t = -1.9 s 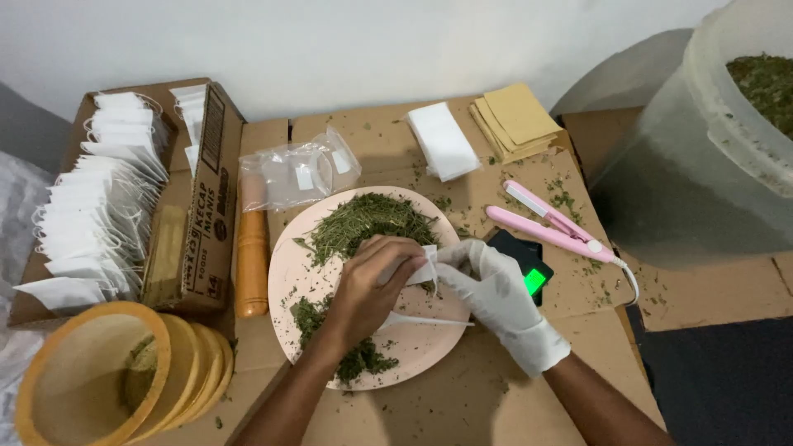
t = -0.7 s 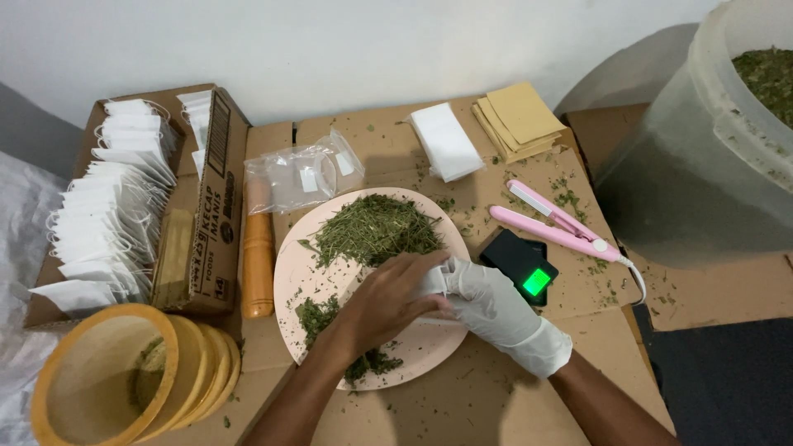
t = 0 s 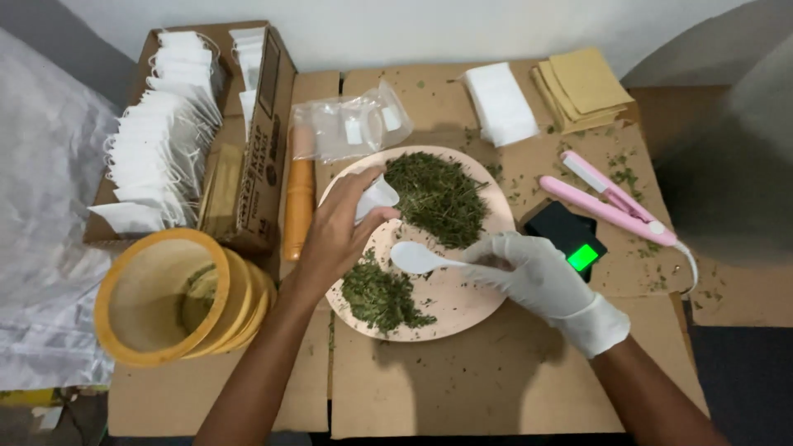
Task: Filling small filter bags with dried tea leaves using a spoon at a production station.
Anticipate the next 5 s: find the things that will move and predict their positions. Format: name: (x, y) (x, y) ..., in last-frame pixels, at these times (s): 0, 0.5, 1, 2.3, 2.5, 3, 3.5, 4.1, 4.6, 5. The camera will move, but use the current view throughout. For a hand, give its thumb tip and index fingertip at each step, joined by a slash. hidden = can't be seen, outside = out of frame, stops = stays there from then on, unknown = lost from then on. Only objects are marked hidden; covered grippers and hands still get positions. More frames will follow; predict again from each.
small white filter bag: (377, 198) (369, 206) (361, 198) (376, 208) (380, 214) (386, 221) (382, 213) (374, 210) stops
white plastic spoon: (441, 261) (445, 243) (395, 238) (454, 219) (466, 198) (434, 198) (411, 200) (404, 246) (420, 250) (456, 241)
left hand: (397, 215)/(383, 171) (386, 218)/(378, 182) (378, 207)/(363, 174) (394, 231)/(381, 184) (402, 236)/(387, 186) (409, 247)/(395, 196) (398, 230)/(384, 188) (387, 223)/(379, 186) stops
right hand: (461, 277)/(462, 256) (477, 309)/(463, 259) (420, 238)/(407, 227) (487, 200)/(482, 195) (501, 174)/(495, 170) (449, 177)/(450, 184) (426, 204)/(425, 195) (421, 231)/(414, 228) (444, 221)/(434, 232) (488, 213)/(476, 214)

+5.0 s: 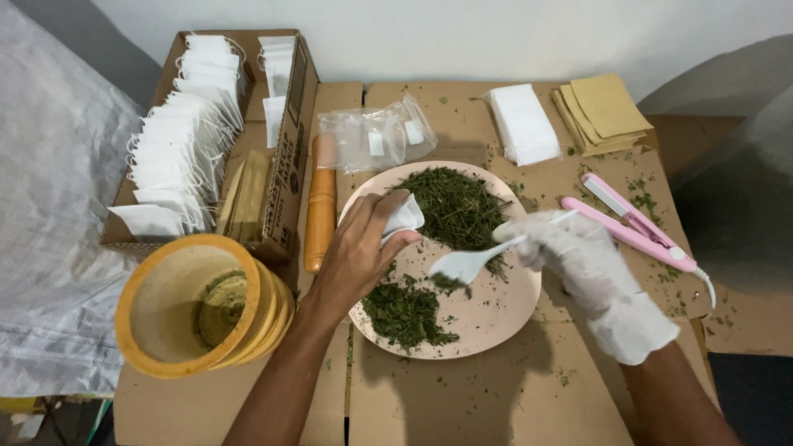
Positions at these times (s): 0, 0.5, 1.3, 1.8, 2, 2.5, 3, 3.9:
small white filter bag: (403, 218) (417, 231) (416, 236) (411, 222) stops
white plastic spoon: (487, 255) (487, 213) (457, 231) (494, 226) (466, 249) (489, 241) (468, 264) (481, 278)
left hand: (417, 237)/(407, 196) (434, 256)/(423, 208) (438, 257)/(428, 208) (430, 248)/(416, 198) stops
right hand: (519, 228)/(505, 230) (515, 186)/(502, 190) (468, 227)/(462, 210) (525, 210)/(511, 209) (484, 232)/(478, 239) (512, 226)/(506, 238) (490, 245)/(482, 254) (497, 246)/(491, 262)

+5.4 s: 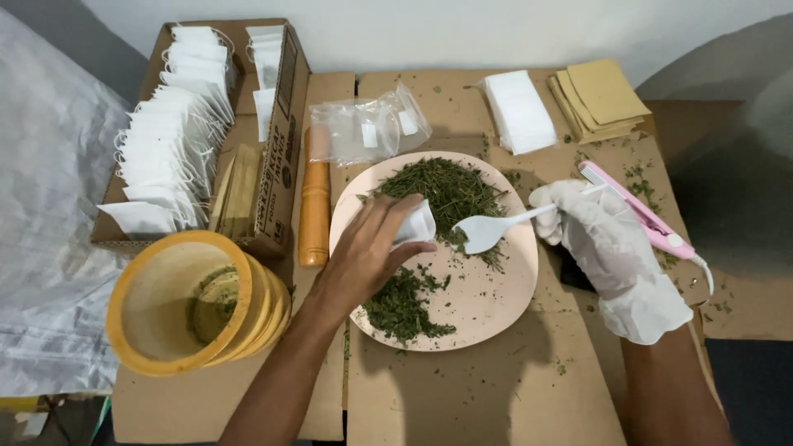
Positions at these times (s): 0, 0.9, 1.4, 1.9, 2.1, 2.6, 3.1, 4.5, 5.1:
small white filter bag: (415, 225) (410, 216) (410, 216) (413, 218) (411, 216) (408, 217) (407, 217) (398, 209) (399, 209)
white plastic spoon: (511, 222) (500, 221) (443, 279) (452, 274) (443, 270) (437, 269) (492, 237) (410, 283) (438, 289)
left hand: (424, 251)/(421, 200) (430, 240)/(414, 189) (428, 241)/(414, 190) (432, 242)/(416, 192) (429, 242)/(415, 192) (428, 240)/(413, 190) (426, 238)/(409, 191) (417, 229)/(398, 185) (416, 228)/(399, 186)
right hand: (559, 192)/(547, 229) (529, 202)/(519, 202) (461, 257)/(452, 265) (474, 244)/(463, 262) (471, 247)/(462, 264) (450, 253)/(447, 266) (542, 212)/(518, 215) (434, 265)/(421, 271) (458, 273)/(459, 290)

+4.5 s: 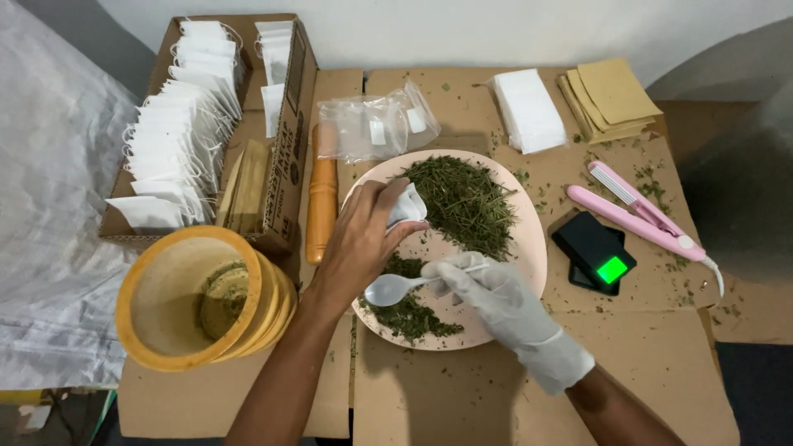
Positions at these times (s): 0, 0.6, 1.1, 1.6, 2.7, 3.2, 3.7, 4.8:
small white filter bag: (406, 207) (407, 207) (415, 213) (414, 214) (421, 225) (409, 215) stops
white plastic spoon: (416, 282) (445, 289) (456, 281) (481, 263) (457, 231) (473, 237) (454, 257) (464, 259)
left hand: (425, 228)/(407, 183) (424, 227)/(407, 184) (433, 235)/(417, 190) (430, 233)/(417, 190) (437, 238)/(428, 194) (423, 230)/(413, 188) stops
right hand: (442, 265)/(428, 270) (465, 273)/(466, 290) (472, 251)/(472, 278) (525, 236)/(504, 246) (464, 254)/(479, 236) (486, 228)/(478, 226) (471, 238)/(463, 253) (490, 239)/(479, 245)

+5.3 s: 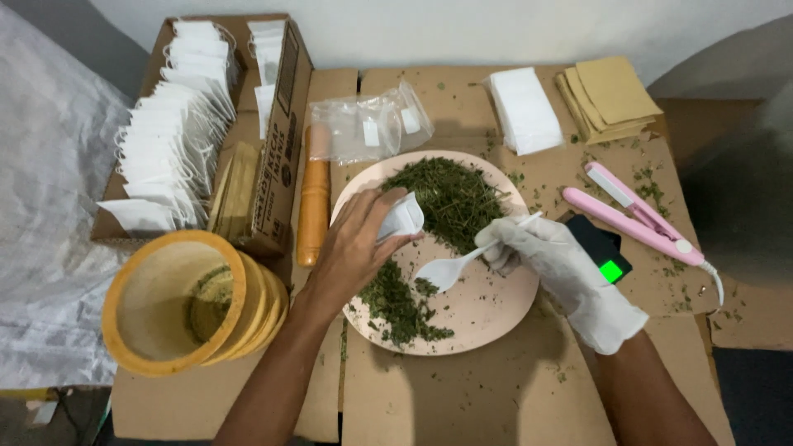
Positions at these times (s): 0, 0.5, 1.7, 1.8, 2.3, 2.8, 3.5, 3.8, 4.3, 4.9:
small white filter bag: (400, 218) (408, 227) (405, 224) (405, 221) (405, 221) (405, 221) (412, 228) (421, 237) (412, 222) (402, 217)
white plastic spoon: (467, 258) (489, 205) (480, 256) (479, 269) (475, 270) (447, 274) (508, 212) (462, 241) (498, 227) (450, 261)
left hand: (417, 235)/(408, 191) (424, 246)/(415, 201) (423, 242)/(410, 197) (423, 239)/(410, 196) (422, 240)/(410, 196) (424, 240)/(412, 196) (427, 246)/(420, 203) (440, 261)/(431, 210) (423, 241)/(418, 196) (416, 233)/(409, 193)
right hand: (495, 224)/(483, 242) (505, 178)/(499, 182) (496, 226)/(488, 241) (493, 233)/(488, 258) (484, 231)/(482, 256) (466, 243)/(460, 268) (551, 186)/(522, 197) (486, 255)/(475, 235) (546, 234)/(518, 237) (472, 242)/(458, 255)

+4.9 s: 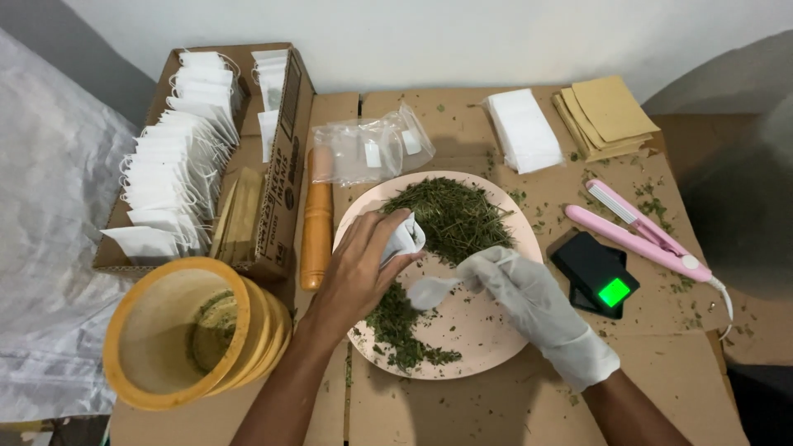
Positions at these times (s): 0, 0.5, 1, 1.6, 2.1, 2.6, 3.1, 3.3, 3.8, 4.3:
small white filter bag: (403, 239) (406, 245) (415, 250) (417, 252) (414, 250) (400, 241) (403, 235) (404, 236) (405, 241) (409, 247)
white plastic spoon: (452, 282) (469, 277) (500, 240) (482, 264) (463, 264) (481, 263) (443, 270) (450, 282) (470, 273) (479, 237)
left hand: (417, 255)/(409, 215) (417, 262)/(410, 222) (429, 271)/(419, 226) (434, 274)/(422, 228) (429, 272)/(418, 223) (413, 259)/(401, 215) (418, 251)/(403, 214) (418, 252)/(404, 215) (421, 257)/(410, 214) (428, 270)/(415, 219)
right hand: (474, 264)/(460, 276) (495, 245)/(482, 266) (548, 236)/(526, 226) (515, 286)/(501, 270) (490, 287)/(475, 271) (508, 244)/(491, 253) (468, 259)/(459, 269) (466, 264)/(462, 284) (500, 240)/(484, 257) (520, 228)/(502, 218)

